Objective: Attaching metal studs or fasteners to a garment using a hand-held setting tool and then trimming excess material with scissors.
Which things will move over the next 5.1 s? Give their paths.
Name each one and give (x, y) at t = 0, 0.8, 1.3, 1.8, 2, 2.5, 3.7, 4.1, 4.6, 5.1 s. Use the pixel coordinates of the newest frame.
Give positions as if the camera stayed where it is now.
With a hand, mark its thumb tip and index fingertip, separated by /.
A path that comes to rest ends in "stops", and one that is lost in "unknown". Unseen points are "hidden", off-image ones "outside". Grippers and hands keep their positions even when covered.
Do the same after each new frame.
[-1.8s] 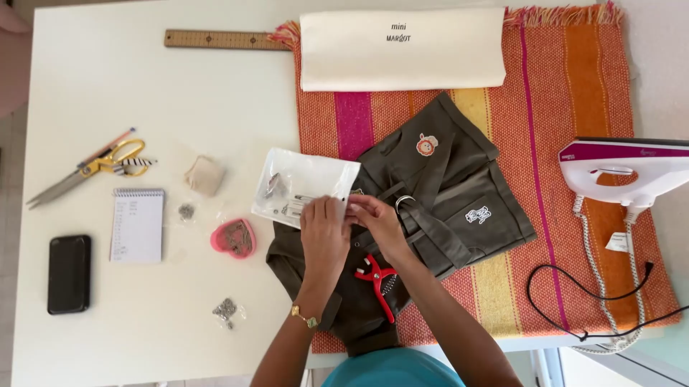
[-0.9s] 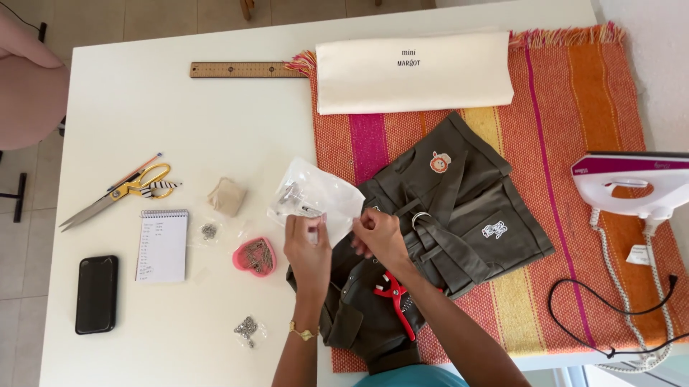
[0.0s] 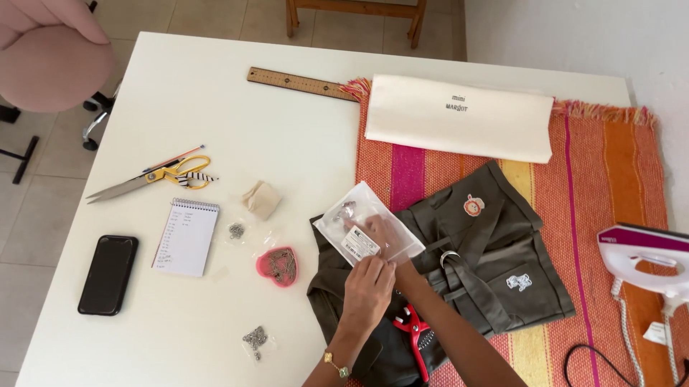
white plastic pouch of fasteners: (366, 226) (370, 220) (368, 218) (368, 218) (368, 218) (370, 217) (355, 166) stops
tiny metal snap fastener: hidden hidden hidden hidden hidden hidden (404, 233) (425, 270) (433, 309) hidden
left hand: (392, 264)/(390, 272) (383, 260)/(382, 266) (381, 258)/(380, 266) (377, 256)/(377, 262) (379, 251)/(378, 260) (377, 251)/(377, 253) (375, 205)/(371, 201) (367, 261)/(372, 257) (321, 336)/(324, 326) (279, 367)/(270, 354)
right hand: (364, 238)/(358, 225) (377, 233)/(379, 229) (350, 231)/(336, 212) (342, 229)/(334, 211) (338, 229)/(333, 211) (335, 215)/(339, 209) (413, 236)/(409, 230) (438, 264)/(432, 265) (437, 312)/(439, 306) (378, 347)/(376, 341)

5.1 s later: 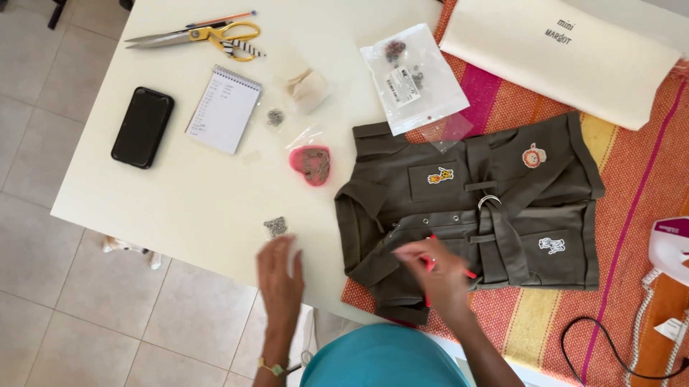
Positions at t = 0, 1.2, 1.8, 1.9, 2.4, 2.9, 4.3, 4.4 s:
small clear bag of metal snaps: (276, 227) hidden hidden hidden (298, 195) stops
left hand: (298, 251)/(292, 237) (291, 173)/(302, 179) (292, 180)/(302, 180) (291, 176)/(300, 181) (291, 176)/(303, 178) (291, 172)/(301, 175) (425, 234)/(407, 228) (434, 237)/(414, 232)
right hand: (400, 258)/(399, 252) (313, 243)/(310, 246) (318, 235)/(315, 234) (322, 237)/(318, 238) (329, 239)/(327, 240) (335, 243)/(333, 245) (435, 240)/(454, 238) (446, 240)/(462, 240)

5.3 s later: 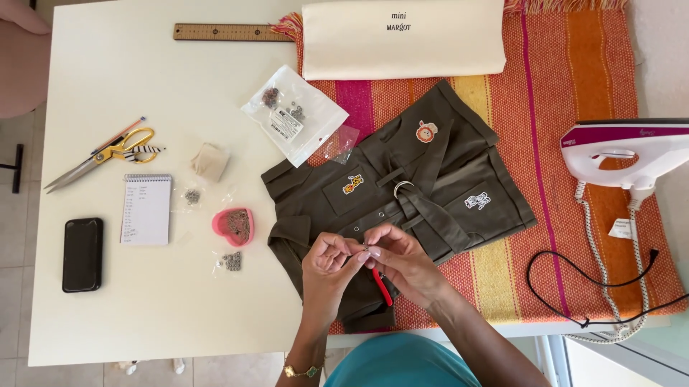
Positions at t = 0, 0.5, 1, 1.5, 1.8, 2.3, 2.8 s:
tiny metal snap fastener: (366, 248) (367, 251) (367, 277) (376, 277) (378, 281) (384, 299) (386, 301)
left hand: (367, 255)/(349, 255) (360, 257)/(338, 278) (364, 274)/(332, 283) (360, 295)/(362, 291) (363, 292)/(359, 274) (405, 313)/(393, 276) (408, 315)/(395, 282)
right hand: (370, 250)/(371, 244) (375, 250)/(364, 248) (365, 286)/(364, 269) (379, 279)/(375, 267) (380, 290)/(382, 278) (383, 299)/(384, 292) (398, 301)/(389, 297)

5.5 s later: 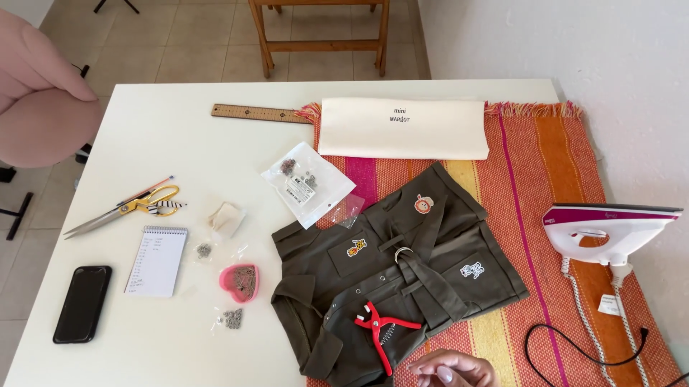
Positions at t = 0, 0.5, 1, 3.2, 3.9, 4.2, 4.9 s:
tiny metal snap fastener: hidden hidden hidden (330, 332) (382, 334) (371, 347) (359, 349)
right hand: (438, 368)/(422, 370) (440, 371)/(425, 369) (440, 361)/(420, 353) outside (386, 337)/(382, 344) (381, 348)/(371, 351) (365, 353)/(362, 357)

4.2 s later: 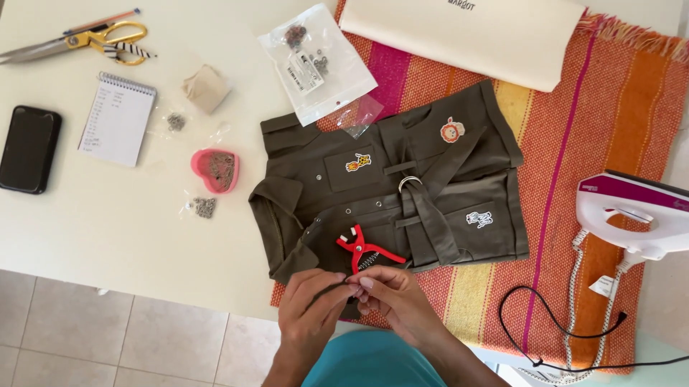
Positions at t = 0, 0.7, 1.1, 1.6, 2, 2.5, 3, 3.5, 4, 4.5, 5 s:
tiny metal snap fastener: (354, 282) (341, 282) (340, 277) (338, 277) (347, 276) (339, 222) (307, 206) (310, 239) (312, 245) (315, 240) hidden
left hand: (354, 287)/(354, 285) (336, 285)/(341, 279) (336, 280)/(342, 279) (335, 277)/(342, 282) (339, 278)/(344, 277) (314, 240)/(296, 231) (307, 228)/(308, 227) (312, 243)/(311, 250) (314, 248)/(311, 257) (317, 245)/(311, 241) (309, 236)/(304, 234)
right hand: (363, 281)/(352, 281) (345, 286)/(341, 289) (346, 280)/(343, 273) (339, 279)/(340, 274) (352, 273)/(348, 273) (345, 226)/(341, 224) (311, 207)/(308, 204) (315, 238)/(310, 234) (316, 246)/(311, 241) (322, 241)/(315, 242) (349, 220)/(348, 209)

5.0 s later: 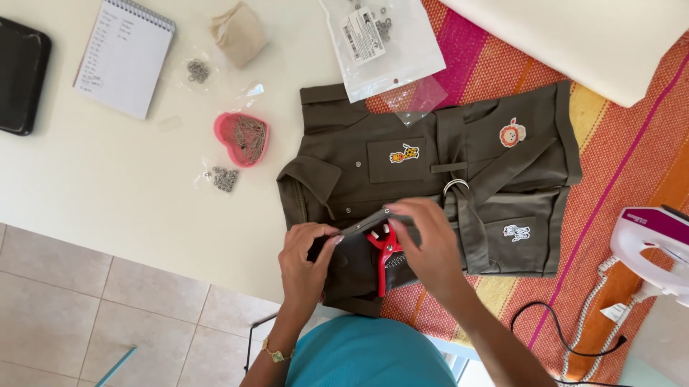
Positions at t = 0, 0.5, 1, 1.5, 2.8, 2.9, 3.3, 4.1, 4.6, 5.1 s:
red snap-setting pliers: (386, 248) (393, 246) (387, 265) (395, 280) (396, 272) (379, 253) (360, 247) (359, 246) (361, 246) (370, 257)
left hand: (339, 236)/(335, 233) (343, 242)/(340, 239) (342, 253)/(343, 249) (337, 245)/(337, 242) (338, 250)/(337, 246) (338, 252)/(338, 248) (340, 255)/(339, 250) (336, 257)/(341, 251) (340, 259)/(341, 254) (351, 276)/(350, 271)
right hand: (386, 225)/(387, 213) (386, 275)/(402, 240) (382, 264)/(379, 243) (378, 295)/(387, 261) (391, 284)/(401, 255) (387, 261)/(394, 231) (378, 250)/(378, 227) (376, 249)/(379, 230) (380, 239)/(379, 230) (394, 231)/(386, 242)

